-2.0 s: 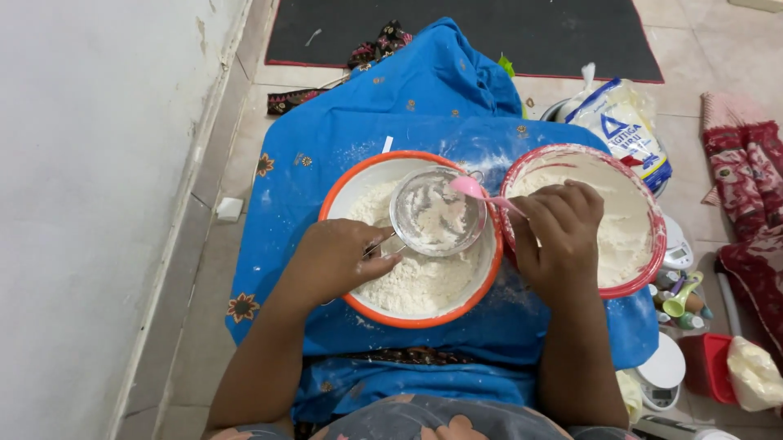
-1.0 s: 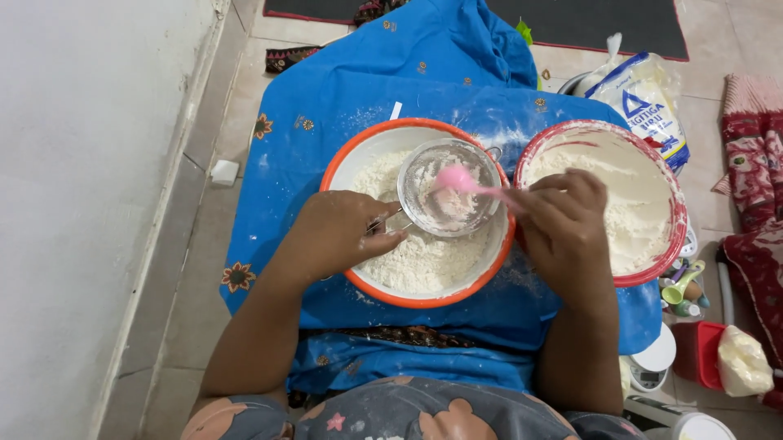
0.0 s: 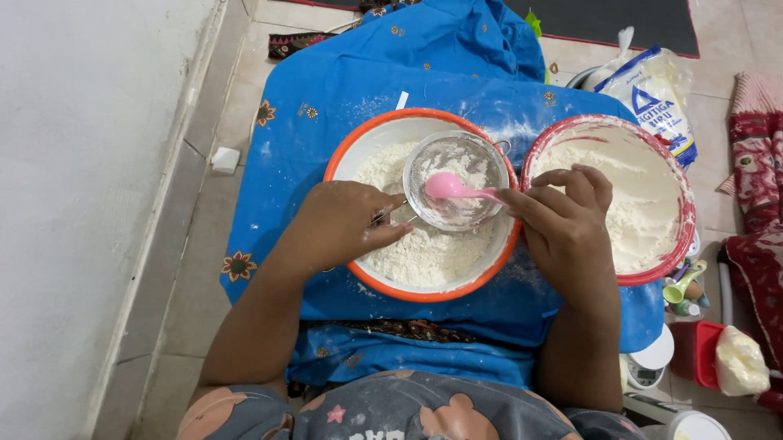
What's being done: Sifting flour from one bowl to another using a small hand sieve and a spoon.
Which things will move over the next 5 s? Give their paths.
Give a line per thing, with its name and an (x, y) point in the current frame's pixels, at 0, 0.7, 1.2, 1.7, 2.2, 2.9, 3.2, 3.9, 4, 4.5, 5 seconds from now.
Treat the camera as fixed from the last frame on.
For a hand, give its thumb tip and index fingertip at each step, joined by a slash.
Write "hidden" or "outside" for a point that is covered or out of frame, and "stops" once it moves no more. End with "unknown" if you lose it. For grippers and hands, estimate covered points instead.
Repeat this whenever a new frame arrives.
pink plastic spoon: (467, 192) (484, 167) (488, 177) (466, 202) (461, 201) (471, 200) (478, 180) (494, 202) (487, 206) (514, 186) (474, 191)
left hand: (405, 222)/(395, 217) (404, 223)/(399, 213) (406, 223)/(394, 219) (406, 229)/(399, 201) stops
right hand: (510, 201)/(497, 194) (520, 194)/(518, 182) (531, 191)/(524, 182) (517, 213)/(519, 205) (512, 217)/(514, 207) (516, 208)/(526, 208) (518, 189)/(529, 195) (556, 198)/(551, 207) (533, 199)/(542, 206) (554, 191)/(564, 193) (503, 212)/(513, 209)

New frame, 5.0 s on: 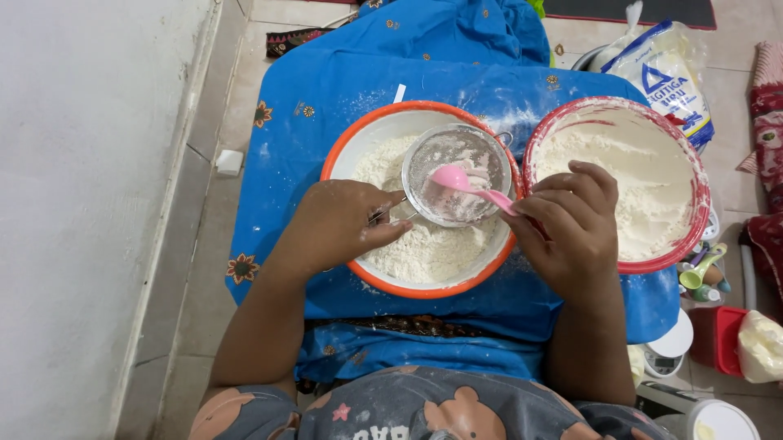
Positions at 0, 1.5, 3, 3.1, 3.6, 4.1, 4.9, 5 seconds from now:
pink plastic spoon: (471, 188) (471, 205) (489, 192) (483, 203) (499, 174) (473, 213) (487, 205) (486, 211)
right hand: (502, 208)/(511, 205) (497, 217)/(493, 205) (516, 199)/(515, 196) (510, 211)/(509, 205) (517, 192)/(517, 188) (506, 229)/(501, 216) (516, 213)/(514, 211) (517, 218)/(515, 212)

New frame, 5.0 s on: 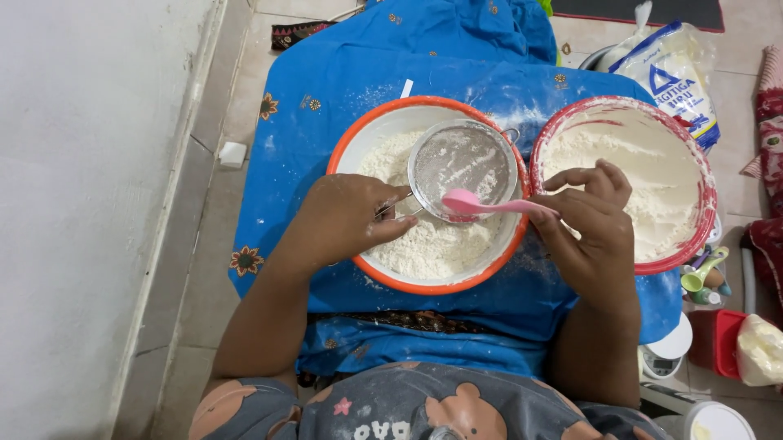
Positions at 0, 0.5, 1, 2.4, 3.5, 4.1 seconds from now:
pink plastic spoon: (492, 207) (512, 165) (486, 181) (583, 166) (581, 182) (615, 165)
right hand: (523, 214)/(520, 209) (535, 183)/(536, 177) (508, 201)/(507, 190) (596, 184)/(603, 168) (600, 196)/(604, 183) (666, 190)/(663, 176)

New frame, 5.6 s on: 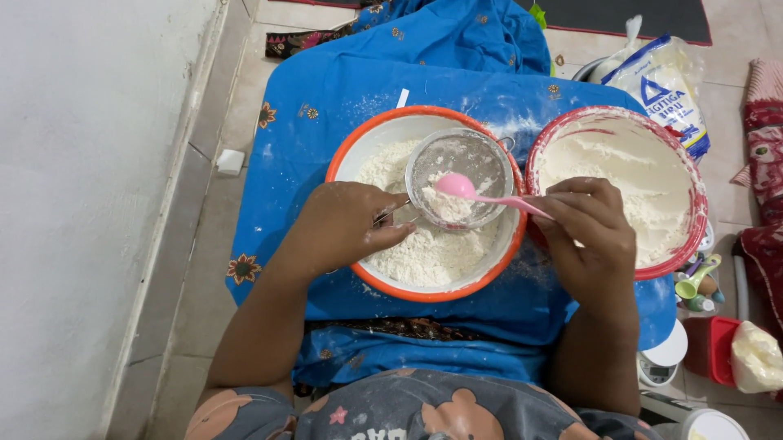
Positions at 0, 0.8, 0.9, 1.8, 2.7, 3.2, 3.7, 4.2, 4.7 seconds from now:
pink plastic spoon: (486, 198) (502, 166) (489, 170) (501, 171) (497, 178) (472, 206) (464, 185) (470, 201) (464, 186)
right hand: (535, 210)/(528, 200) (534, 193)/(534, 179) (519, 199)/(516, 188) (534, 197)/(534, 185) (535, 198)/(533, 189) (517, 219)/(512, 209) (506, 203)/(500, 195) (509, 214)/(510, 205) (505, 213)/(503, 204)

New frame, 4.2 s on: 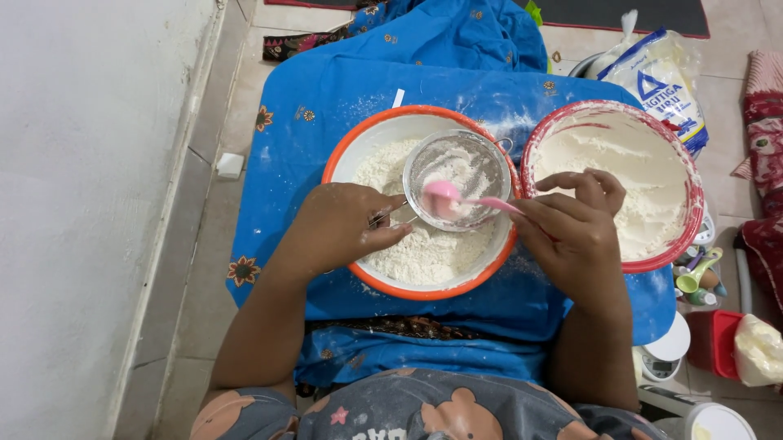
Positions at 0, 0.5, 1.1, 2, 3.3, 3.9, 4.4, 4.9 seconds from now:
pink plastic spoon: (467, 200) (462, 186) (496, 214) (481, 197) (462, 191) (479, 203) (468, 206) (488, 189)
right hand: (507, 213)/(508, 204) (503, 212)/(500, 203) (548, 207)/(543, 204) (530, 209)/(535, 201) (500, 212)/(505, 203) (523, 211)/(522, 209) (503, 216)/(505, 211) (524, 200)/(530, 204)

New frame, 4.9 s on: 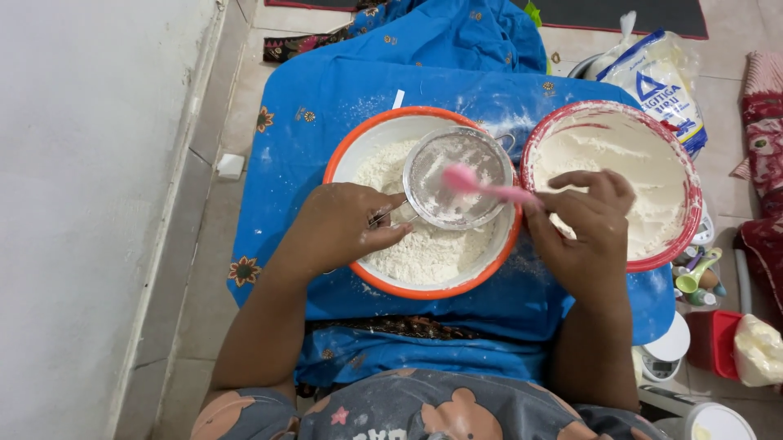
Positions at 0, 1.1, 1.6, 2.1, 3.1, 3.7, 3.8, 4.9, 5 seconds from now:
pink plastic spoon: (487, 188) (491, 198) (653, 184) (714, 190) (627, 207) (637, 215) (673, 235) (626, 196) (605, 197)
right hand: (523, 199)/(528, 203) (526, 211)/(527, 212) (697, 195)/(715, 203) (733, 209)/(751, 202) (659, 209)/(672, 231) (672, 219)/(689, 240) (713, 228)/(717, 244) (653, 193)/(671, 212) (629, 195)/(646, 220)

